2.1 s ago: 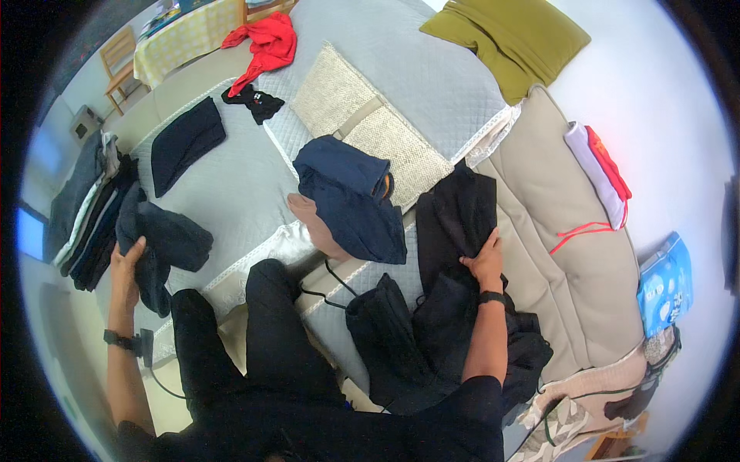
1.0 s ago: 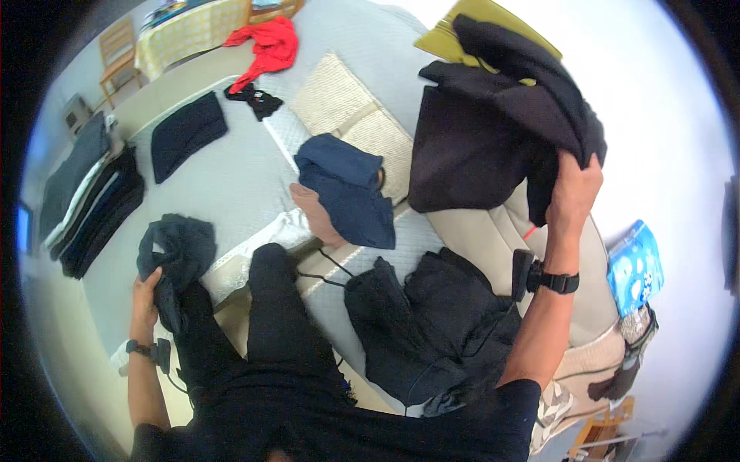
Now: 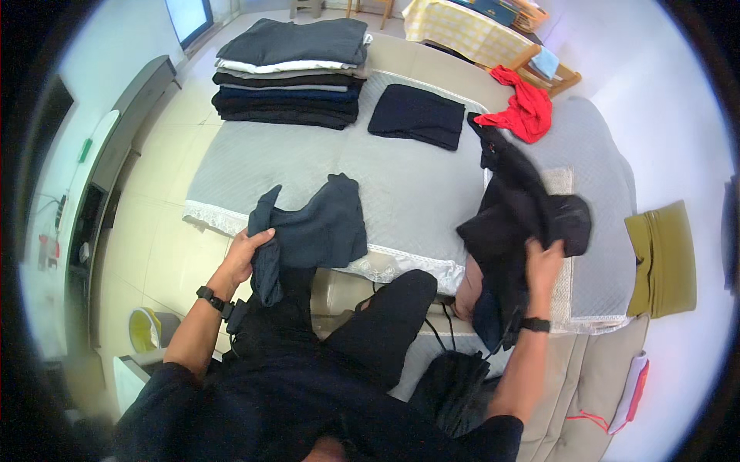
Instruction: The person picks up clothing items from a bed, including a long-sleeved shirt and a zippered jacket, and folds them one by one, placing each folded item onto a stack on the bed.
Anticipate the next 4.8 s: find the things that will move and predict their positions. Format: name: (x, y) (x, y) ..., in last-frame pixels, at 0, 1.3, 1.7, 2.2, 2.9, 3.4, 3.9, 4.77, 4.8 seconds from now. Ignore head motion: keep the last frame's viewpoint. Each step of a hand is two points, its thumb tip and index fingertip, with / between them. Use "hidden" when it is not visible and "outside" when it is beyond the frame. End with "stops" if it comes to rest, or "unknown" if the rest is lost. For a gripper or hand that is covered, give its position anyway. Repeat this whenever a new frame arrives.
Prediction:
dark gray long-sleeved shirt: (310, 233) (315, 254) (313, 262) (317, 256) (338, 270) (346, 309) (345, 312) (342, 153) (339, 156)
black long-sleeved garment: (518, 225) (444, 225) stops
left hand: (271, 231)/(273, 228) (296, 298)/(294, 280) (288, 289)/(278, 281) (214, 233)/(202, 232) (273, 277)/(264, 266) (372, 266)/(400, 229) (373, 280)/(412, 279) (268, 29)/(264, 22) (267, 30)/(260, 24)
right hand: (533, 242)/(549, 239) (326, 285)/(325, 281) (339, 302)/(336, 299) (451, 300)/(450, 280) (469, 303)/(457, 279) (409, 357)/(398, 335) (407, 346)/(409, 333) (604, 142)/(592, 145) (601, 138)/(590, 141)

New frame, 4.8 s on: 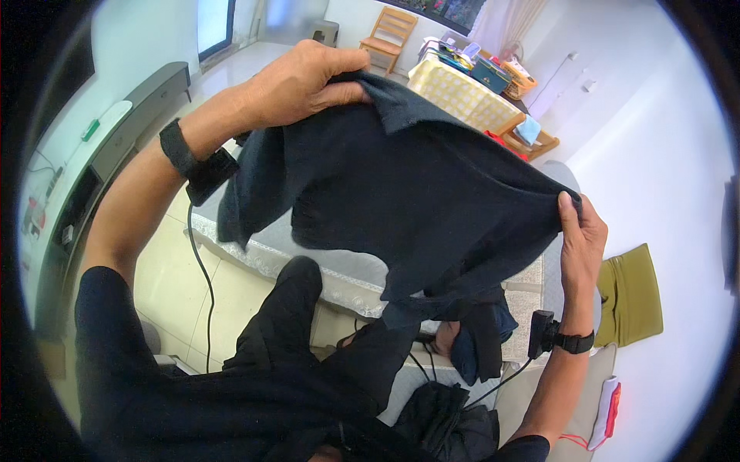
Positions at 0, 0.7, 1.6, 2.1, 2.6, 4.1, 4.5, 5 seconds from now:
dark gray long-sleeved shirt: (395, 199) (401, 194) (382, 185) (363, 226) (363, 229) (373, 232) (367, 226) (358, 233)
left hand: (364, 94)/(356, 84) (336, 64)/(339, 52) (357, 102)/(342, 98) (332, 185)/(331, 176) (347, 196)/(351, 188) (336, 285)/(353, 278) (363, 305)/(375, 297) (379, 270)/(374, 267)
right hand: (562, 197)/(555, 200) (568, 179)/(556, 175) (492, 159)/(494, 158) (414, 210)/(417, 199) (376, 250)/(382, 235) (461, 261)/(460, 263) (459, 238)/(458, 229) (378, 299)/(376, 298)

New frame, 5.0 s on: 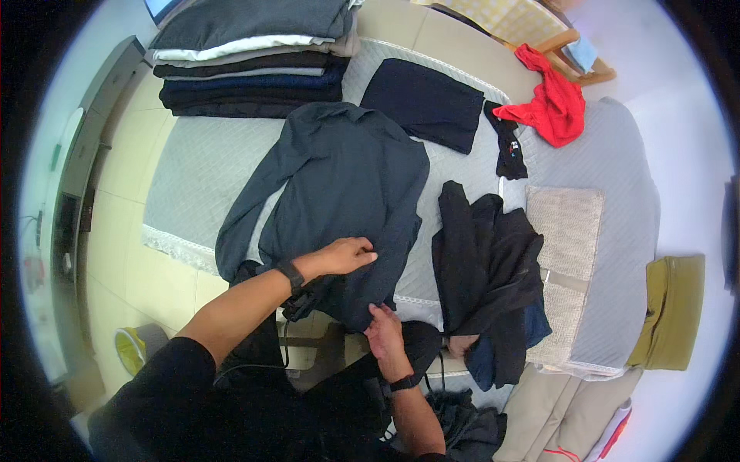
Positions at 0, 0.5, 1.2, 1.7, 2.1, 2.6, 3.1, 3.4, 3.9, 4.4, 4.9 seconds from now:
black long-sleeved garment: (483, 260) (483, 260) (485, 264) (479, 296) (494, 407) (462, 377) stops
left hand: (372, 263)/(368, 253) (372, 235)/(373, 243) (339, 252)/(333, 243) (336, 250)/(328, 241) (338, 247)/(331, 238) (339, 253)/(331, 244) (341, 265)/(327, 262) (364, 276)/(355, 275) (317, 174)/(314, 162) (324, 123)/(320, 104) (293, 90)/(293, 82)
right hand: (373, 303)/(371, 299) (345, 320)/(343, 319) (485, 289)/(530, 273) (519, 319)/(531, 292) (542, 437)/(549, 432) (470, 307)/(475, 293) (409, 163)/(424, 165) (455, 132)/(462, 128) (454, 149)/(459, 148) (436, 164)/(439, 146) (440, 166)/(442, 164)

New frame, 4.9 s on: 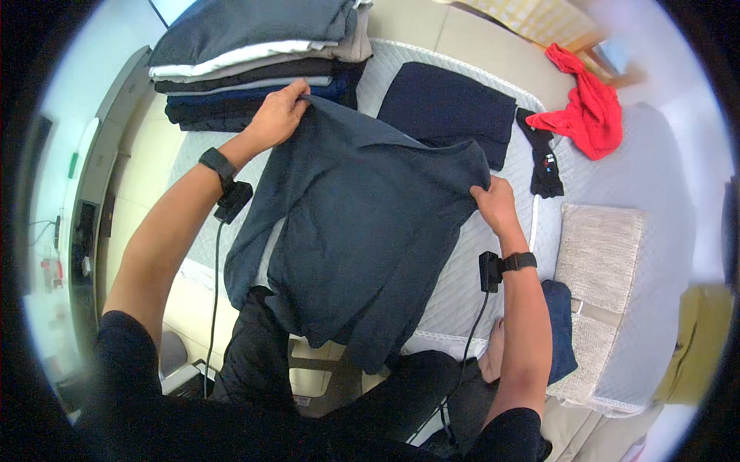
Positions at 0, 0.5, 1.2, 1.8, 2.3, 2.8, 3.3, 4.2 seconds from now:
dark gray long-sleeved shirt: (361, 225) (339, 241) (229, 427) (194, 438) (188, 434) (199, 411) (208, 436) (187, 436)
left hand: (304, 101)/(304, 93) (219, 59)/(218, 56) unknown
right hand: (473, 188)/(475, 184) (567, 216)/(560, 205) (679, 396)/(683, 370) unknown

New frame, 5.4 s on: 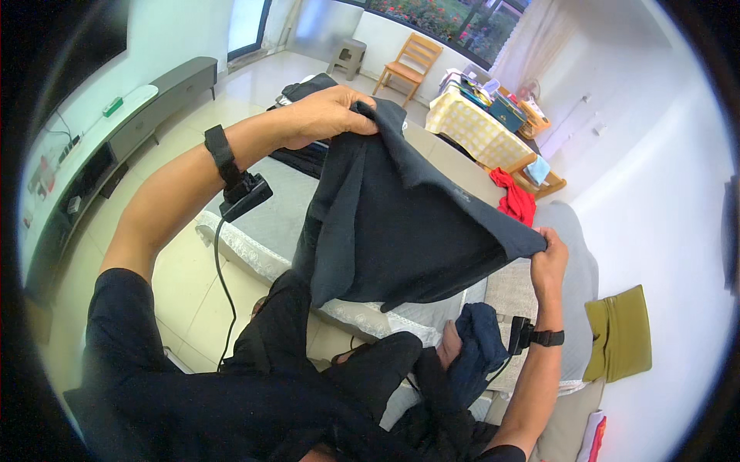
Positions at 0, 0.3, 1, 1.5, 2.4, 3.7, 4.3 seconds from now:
dark gray long-sleeved shirt: (410, 231) (408, 231) (424, 229) (411, 236) (383, 257) (378, 249) (382, 254)
left hand: (375, 126)/(374, 129) (373, 115)/(365, 114) (370, 110)/(369, 116) (399, 144)/(389, 149) (329, 270)/(318, 267) (338, 294)/(345, 290) (359, 227)/(357, 222)
right hand: (537, 249)/(532, 232) (531, 253)/(527, 235) (543, 271)/(536, 257) (484, 222)/(483, 223) (354, 254)/(361, 255) (357, 263)/(353, 270) (379, 280)/(372, 281)

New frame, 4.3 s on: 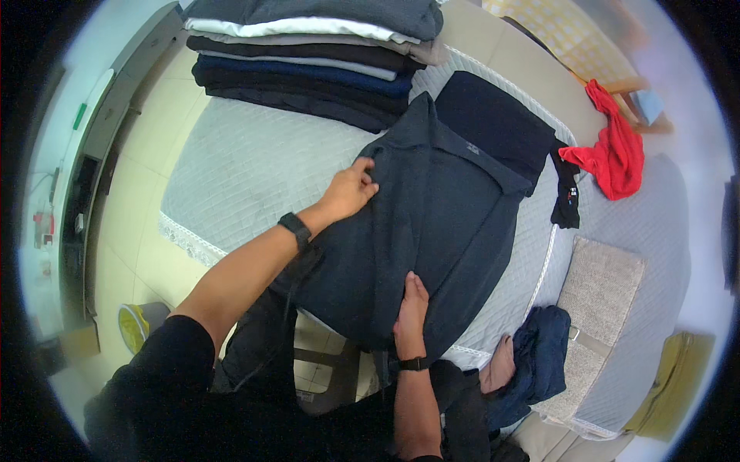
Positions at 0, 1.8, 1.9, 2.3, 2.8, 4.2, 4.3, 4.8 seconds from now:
dark gray long-sleeved shirt: (416, 231) (410, 246) (408, 245) (404, 238) (412, 243) (392, 304) (387, 308) (384, 305)
left hand: (376, 187)/(374, 174) (313, 265)/(298, 253) (310, 268)/(296, 254) (302, 278)/(300, 260) (294, 276)/(295, 268) (270, 347)/(267, 333) (271, 350)/(267, 340) (263, 352)/(256, 314)
right hand: (410, 274)/(401, 270) (434, 342)/(455, 342) (429, 339)/(452, 341) (428, 334)/(429, 336) (429, 345)/(433, 336) (421, 400)/(425, 392) (424, 410)/(426, 402) (419, 410)/(448, 397)

